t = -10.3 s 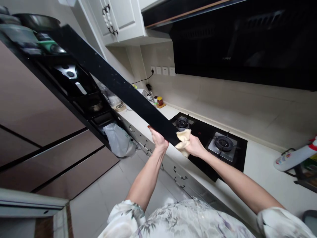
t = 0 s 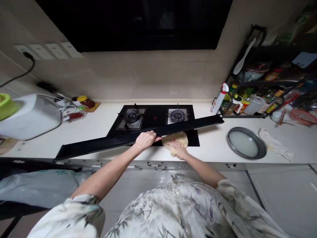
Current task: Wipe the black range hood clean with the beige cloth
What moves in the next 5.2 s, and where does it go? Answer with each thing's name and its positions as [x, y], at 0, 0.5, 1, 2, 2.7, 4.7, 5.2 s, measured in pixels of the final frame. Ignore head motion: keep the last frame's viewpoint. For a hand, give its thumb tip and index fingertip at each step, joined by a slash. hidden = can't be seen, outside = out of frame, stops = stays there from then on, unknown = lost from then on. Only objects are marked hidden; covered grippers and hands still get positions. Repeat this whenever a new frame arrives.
long black grease tray: [144, 136] [145, 129] [160, 127] [146, 110] [148, 81] [136, 106] [137, 110]
beige cloth: [175, 142] [196, 140] [193, 133] [187, 114] [193, 81] [212, 57] [206, 48]
left hand: [160, 137]/[152, 138] [159, 134]/[152, 134] [169, 134]/[163, 132] [156, 114]/[148, 116] [127, 86]/[127, 88] [125, 106]/[127, 109] [123, 111]/[127, 113]
right hand: [175, 152]/[169, 143] [193, 144]/[192, 140] unknown

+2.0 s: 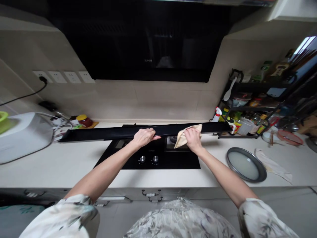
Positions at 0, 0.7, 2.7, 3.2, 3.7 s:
long black grease tray: [149, 131] [153, 105] [139, 126] [139, 130] [139, 127]
beige cloth: [187, 135] [192, 105] [205, 87] [200, 81] [145, 78]
left hand: [159, 135]/[150, 137] [134, 108]/[133, 110] [128, 126]/[129, 130] [125, 131]/[128, 133] [124, 129]/[127, 131]
right hand: [188, 135]/[185, 132] [192, 105]/[189, 105] [204, 89]/[203, 86] [195, 82]/[197, 79] [139, 81]/[135, 77]

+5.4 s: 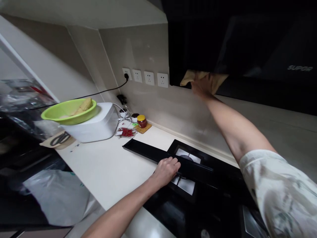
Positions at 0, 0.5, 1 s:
long black grease tray: [201, 173] [190, 176] [203, 178]
beige cloth: [204, 80] [182, 84] [189, 86]
left hand: [175, 168]/[175, 170] [165, 171]/[165, 174] [170, 170]/[172, 174]
right hand: [192, 82]/[196, 74] [176, 92]/[173, 86] [189, 90]/[184, 86]

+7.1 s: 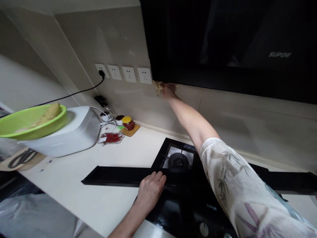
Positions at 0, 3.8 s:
long black grease tray: [193, 180] [256, 203]
beige cloth: [160, 87] outside
left hand: [158, 182]/[161, 186] [214, 189]/[221, 194]
right hand: [162, 83]/[162, 81] outside

